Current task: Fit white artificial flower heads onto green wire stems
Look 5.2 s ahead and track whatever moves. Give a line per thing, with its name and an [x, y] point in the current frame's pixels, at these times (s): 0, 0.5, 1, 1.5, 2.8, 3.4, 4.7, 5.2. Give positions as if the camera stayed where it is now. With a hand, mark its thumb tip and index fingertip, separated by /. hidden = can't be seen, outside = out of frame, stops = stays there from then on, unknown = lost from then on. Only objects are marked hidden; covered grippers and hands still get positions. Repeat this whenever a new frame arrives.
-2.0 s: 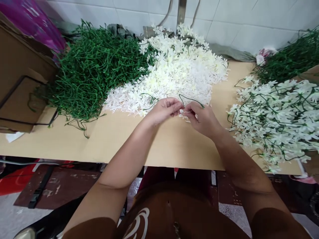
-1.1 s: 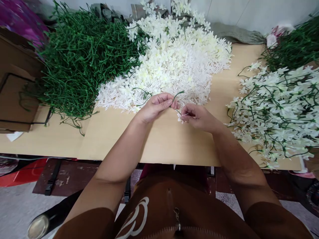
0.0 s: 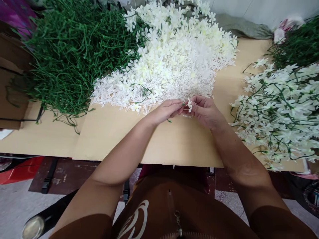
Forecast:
forked green wire stem: [172, 117] [172, 118] [170, 121] [171, 123] [169, 123] [168, 125] [174, 131] [174, 131]
white artificial flower head: [189, 105] [186, 105] [184, 107] [184, 109] [186, 107] [186, 110] [190, 137] [190, 137]
left hand: [186, 104]/[179, 114] [185, 105]/[176, 114] [185, 105]/[176, 114] [184, 106]/[179, 114] [189, 103]/[176, 114] [190, 106]/[179, 116] [171, 107]/[169, 110] [175, 105]/[177, 108]
right hand: [190, 104]/[191, 106] [185, 105]/[189, 105] [182, 108]/[186, 107] [181, 109]/[187, 108] [186, 109]/[188, 106] [181, 114]/[186, 109] [190, 114]/[189, 116] [184, 84]/[179, 83]

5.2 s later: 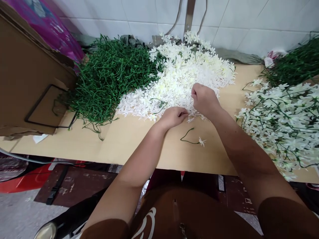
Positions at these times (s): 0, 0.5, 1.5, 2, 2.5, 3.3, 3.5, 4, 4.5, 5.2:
forked green wire stem: [159, 104] [162, 100] [167, 92] [167, 88] [160, 92] hidden hidden hidden hidden hidden
right hand: [194, 98]/[190, 97] [160, 101]/[160, 99] [185, 94]/[184, 91] [191, 93]/[187, 91] [179, 114]/[176, 113] [183, 96]/[183, 98] [188, 94]/[183, 92] [180, 98]/[182, 93] [181, 98]/[181, 93] [177, 98]/[179, 92]

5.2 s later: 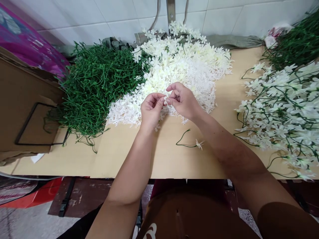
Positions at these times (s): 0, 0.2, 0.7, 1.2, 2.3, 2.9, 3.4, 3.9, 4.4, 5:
forked green wire stem: [181, 141] [181, 141] [181, 141] [183, 142] [166, 119] [168, 109] [164, 110] [163, 111] stops
white artificial flower head: [199, 145] [199, 145] [199, 145] [199, 145] [174, 128] [168, 121] [167, 120] [163, 119] [162, 120] [163, 124]
white artificial flower head: [166, 98] [166, 99] [166, 99] [186, 83] [178, 102] [174, 102] [169, 102] [168, 104] [169, 103] [167, 107]
left hand: [167, 95]/[163, 97] [168, 96]/[164, 98] [167, 93]/[163, 99] [188, 133]/[186, 131] [175, 106]/[170, 108] [175, 104]/[171, 109] [173, 102]/[169, 109] [171, 104]/[166, 111] [169, 103]/[164, 113] [171, 109]/[164, 116]
right hand: [167, 99]/[167, 92] [166, 99]/[167, 93] [165, 96]/[170, 97] [180, 82]/[186, 83] [175, 105]/[179, 103] [172, 101]/[176, 100] [170, 100]/[174, 100] [165, 104]/[170, 102] [169, 103]/[171, 103] [165, 109]/[169, 107]

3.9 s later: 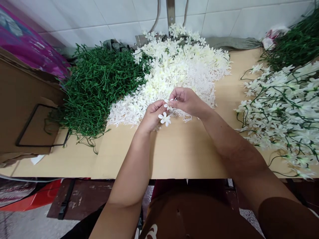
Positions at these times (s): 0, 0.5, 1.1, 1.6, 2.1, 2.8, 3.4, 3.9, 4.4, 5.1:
forked green wire stem: [164, 111] [165, 111] [164, 113] [166, 111] [165, 112] [168, 113] [163, 117] [184, 106] hidden hidden
white artificial flower head: [164, 119] [163, 120] [164, 124] [164, 126] [164, 125] [167, 127] [166, 127] [180, 127] hidden hidden
white artificial flower head: [168, 104] [170, 103] [168, 107] [170, 104] [170, 104] [173, 108] [168, 110] [196, 96] hidden hidden
left hand: [172, 105]/[166, 112] [170, 104]/[165, 113] [172, 109]/[165, 117] [172, 105]/[166, 115] [172, 104]/[163, 116] [176, 105]/[166, 117] [172, 107]/[165, 117] [179, 104]/[176, 114] [175, 103]/[176, 111] [172, 104]/[174, 111]
right hand: [166, 105]/[171, 102] [170, 103]/[171, 104] [166, 109]/[170, 107] [170, 107]/[172, 107] [171, 105]/[172, 105] [175, 110]/[173, 108] [164, 117]/[170, 110] [189, 100]/[197, 98] [275, 66]/[272, 66] [153, 76]/[148, 79]

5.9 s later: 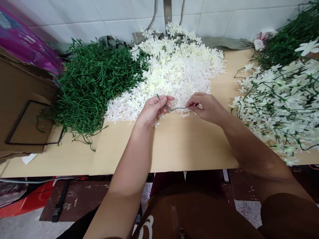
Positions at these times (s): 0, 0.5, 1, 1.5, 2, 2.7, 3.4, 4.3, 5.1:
forked green wire stem: [170, 108] [171, 128] [175, 134] stops
white artificial flower head: hidden [185, 107] [179, 109] [173, 103] [177, 107] [183, 106] stops
left hand: [170, 96]/[172, 99] [177, 116]/[179, 112] [181, 107]/[174, 107] [170, 102]/[167, 104] [176, 106]/[171, 107] [189, 105]/[181, 105] [182, 108]/[180, 105] [183, 109]/[181, 112] [186, 106]/[181, 105]
right hand: [190, 107]/[186, 110] [189, 105]/[189, 105] [181, 107]/[183, 107] [186, 115]/[184, 115] [185, 106]/[188, 104] [181, 109]/[186, 107] [178, 108]/[185, 109] [182, 108]/[189, 114] [182, 117]/[189, 110]

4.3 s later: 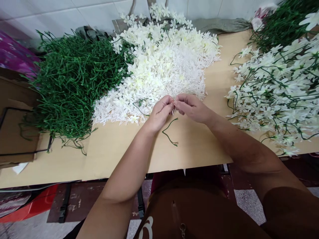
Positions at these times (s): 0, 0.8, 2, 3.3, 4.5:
left hand: [174, 104]/[172, 108] [175, 101]/[171, 101] [168, 107]/[167, 107] [171, 105]/[170, 105] [176, 102]/[172, 103]
right hand: [171, 104]/[180, 110] [172, 114]/[179, 105] [174, 110]/[176, 111] [177, 105]/[179, 106] [173, 104]/[180, 100]

